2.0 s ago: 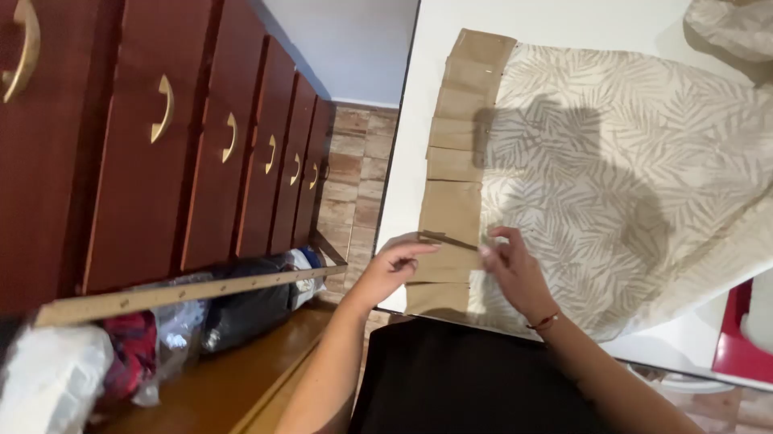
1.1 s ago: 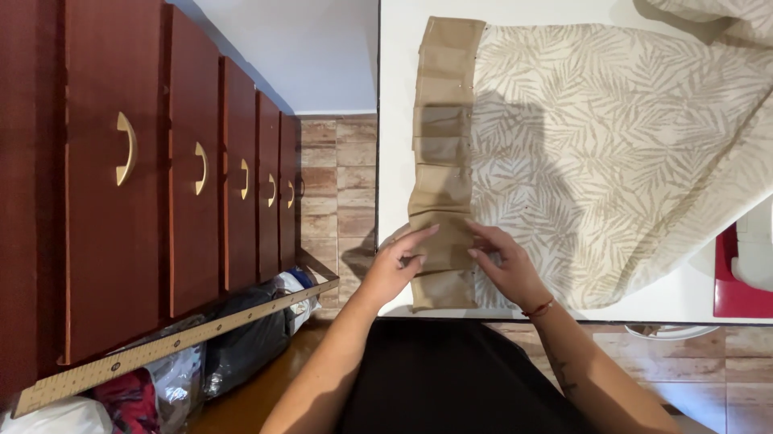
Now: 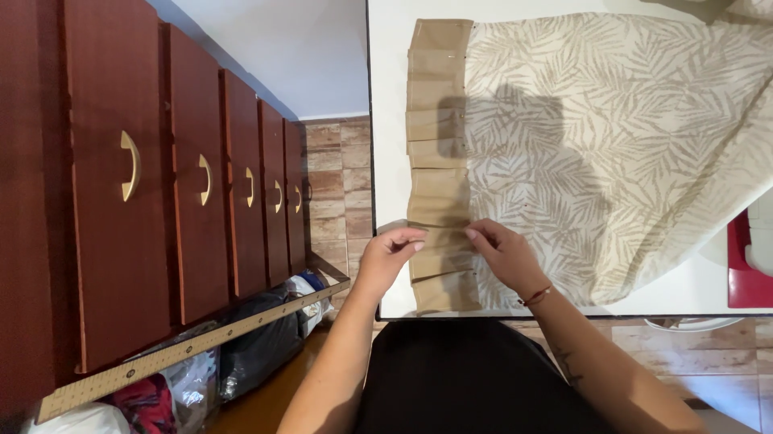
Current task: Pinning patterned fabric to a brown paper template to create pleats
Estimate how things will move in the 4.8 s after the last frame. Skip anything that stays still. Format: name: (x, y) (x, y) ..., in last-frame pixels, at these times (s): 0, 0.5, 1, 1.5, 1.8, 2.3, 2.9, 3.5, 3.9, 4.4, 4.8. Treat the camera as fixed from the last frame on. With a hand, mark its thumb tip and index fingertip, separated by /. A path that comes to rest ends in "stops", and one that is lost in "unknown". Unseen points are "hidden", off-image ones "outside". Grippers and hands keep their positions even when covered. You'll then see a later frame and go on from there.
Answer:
left hand: (423, 244)/(426, 233) (425, 247)/(426, 224) (430, 249)/(421, 238) (429, 241)/(426, 234) (423, 242)/(431, 231) (421, 242)/(419, 234) (422, 239)/(416, 239) (418, 237)/(410, 222) (440, 243)/(450, 231) (457, 265)/(464, 249) (462, 261)/(467, 241)
right hand: (471, 234)/(467, 231) (462, 244)/(457, 225) (464, 240)/(468, 240) (462, 240)/(467, 238) (466, 244)/(469, 241) (465, 244)/(467, 244) (465, 238)/(470, 235) (463, 239)/(476, 225) (462, 238)/(473, 222) (471, 275)/(474, 270) (465, 312)/(457, 301)

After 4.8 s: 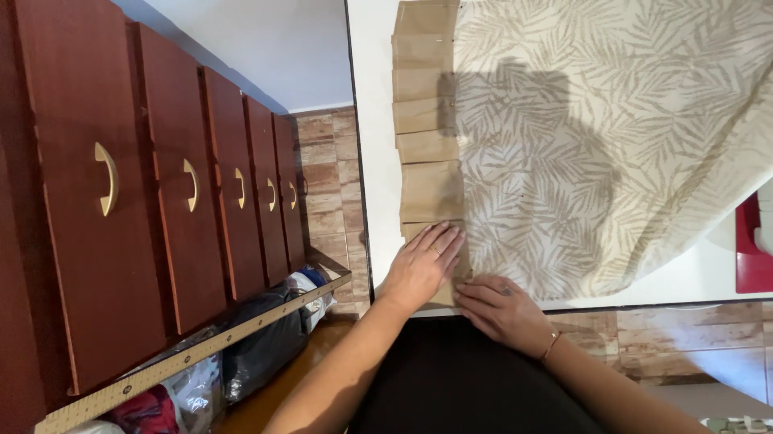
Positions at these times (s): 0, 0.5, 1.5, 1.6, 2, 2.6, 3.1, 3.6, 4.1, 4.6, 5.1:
small sewing pin: (523, 195) hidden hidden hidden (523, 188) (483, 218) (469, 223) (465, 226) stops
left hand: (458, 257)/(462, 236) (459, 260)/(463, 238) (457, 259)/(462, 239) (456, 259)/(463, 237) (456, 259)/(465, 233) (465, 260)/(466, 232) (463, 259)/(465, 238) (458, 259)/(465, 237) (453, 258)/(458, 232) (447, 245)/(448, 236) (451, 244)/(456, 238)
right hand: (462, 311)/(454, 300) (464, 217)/(472, 209) (466, 212)/(473, 209) (467, 211)/(473, 208) (534, 192)/(532, 182) (492, 222)/(487, 214) (487, 229)/(476, 224) (487, 230)/(472, 230) (477, 226)/(469, 227) (474, 228)/(465, 227) (469, 229)/(470, 222)

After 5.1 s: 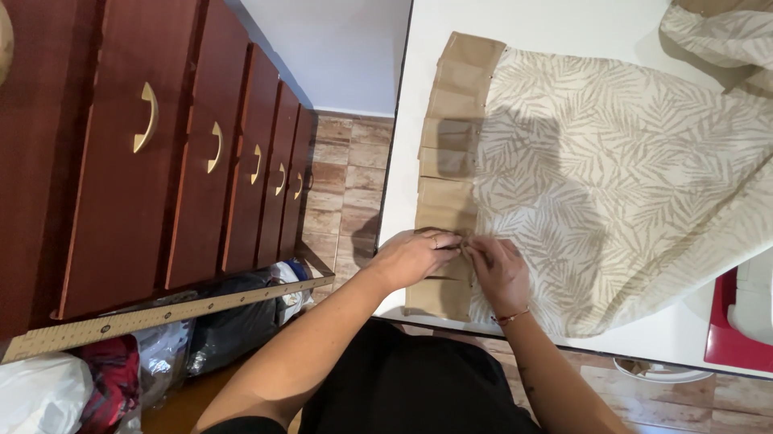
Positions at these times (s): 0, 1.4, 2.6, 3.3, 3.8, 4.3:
small sewing pin: hidden hidden hidden hidden (480, 200) (546, 211)
left hand: (452, 259)/(457, 255) (378, 256)/(365, 221) (438, 395)/(432, 373) (462, 212)/(465, 209) (456, 223)/(456, 219) (438, 206)/(426, 170)
right hand: (471, 249)/(473, 243) (601, 309)/(623, 286) (675, 334)/(662, 319) (492, 200)/(492, 191) (483, 204)/(489, 196) (545, 223)/(553, 211)

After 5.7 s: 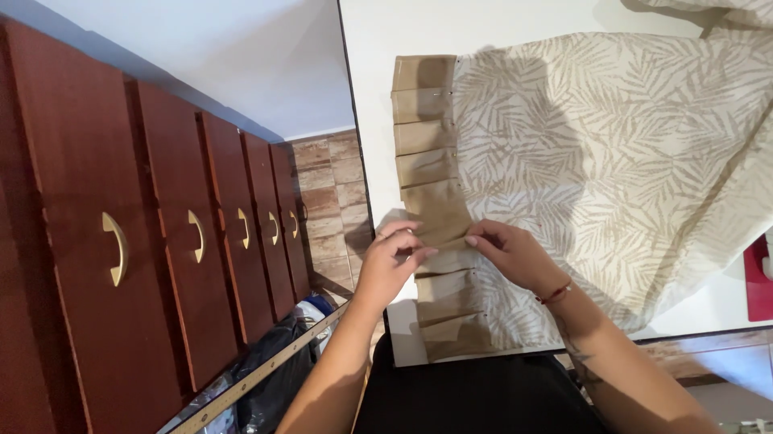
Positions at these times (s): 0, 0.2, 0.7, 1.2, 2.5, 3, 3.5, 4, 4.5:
small sewing pin: hidden hidden hidden hidden hidden hidden (530, 224) (501, 218) (471, 226)
left hand: (433, 249)/(423, 247) (414, 228)/(423, 221) (417, 244)/(442, 230) (440, 249)/(439, 230) (433, 236)/(408, 243) (449, 254)/(457, 248) (459, 260)/(464, 242) stops
right hand: (470, 240)/(466, 237) (471, 250)/(468, 245) (467, 250)/(465, 243) (465, 239)/(466, 234) (461, 232)/(473, 230) (467, 228)/(475, 219) (535, 228)/(539, 220) (510, 224)/(506, 216) (485, 230)/(475, 229)

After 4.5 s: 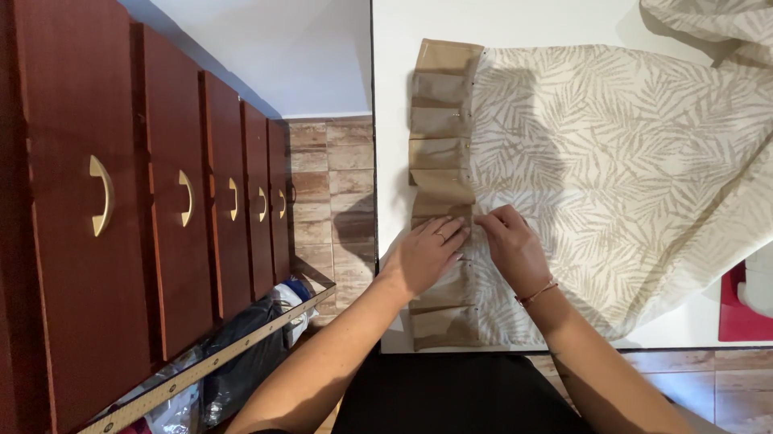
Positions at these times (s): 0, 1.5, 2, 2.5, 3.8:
brown pleated strip: (442, 195) (444, 195) (445, 196) (446, 199) (458, 217)
cream leaf-patterned fabric: (595, 193) (595, 193) (595, 193) (595, 193) (625, 200)
left hand: (460, 254)/(465, 233) (459, 240)/(462, 235) (451, 247)/(461, 231) (397, 232)/(407, 202) (459, 330)/(441, 324)
right hand: (488, 225)/(477, 224) (479, 226)/(473, 225) (482, 233)/(476, 224) (551, 245)/(552, 222) (669, 335)/(675, 288)

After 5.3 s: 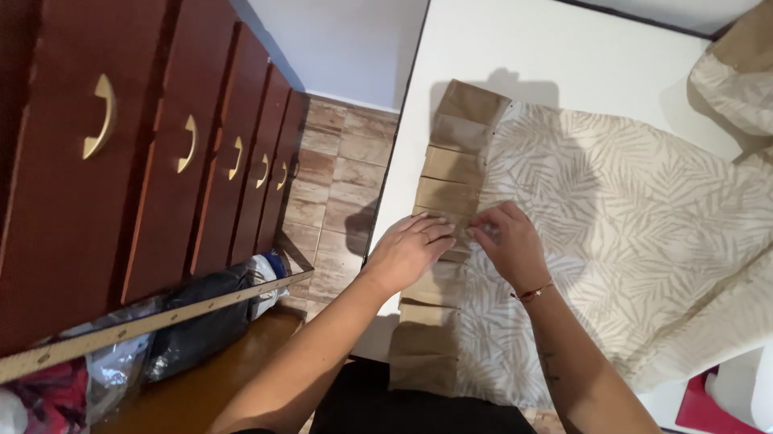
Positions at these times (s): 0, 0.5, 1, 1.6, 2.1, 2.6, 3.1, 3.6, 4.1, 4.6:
small sewing pin: (466, 227) (519, 233) hidden hidden hidden hidden hidden hidden hidden hidden
left hand: (446, 245)/(451, 241) (443, 234)/(446, 208) (437, 227)/(429, 192) (432, 229)/(435, 197) (431, 242)/(439, 228) (439, 232)/(441, 210) (432, 223)/(448, 184) (437, 234)/(453, 197) (425, 235)/(445, 210) (430, 229)/(434, 213)
right hand: (471, 233)/(476, 223) (520, 237)/(529, 232) (476, 232)/(484, 203) (467, 236)/(469, 205) (466, 250)/(468, 231) (473, 232)/(468, 216) (478, 220)/(484, 184) (470, 242)/(477, 202) (462, 243)/(470, 206) (461, 237)/(459, 223)

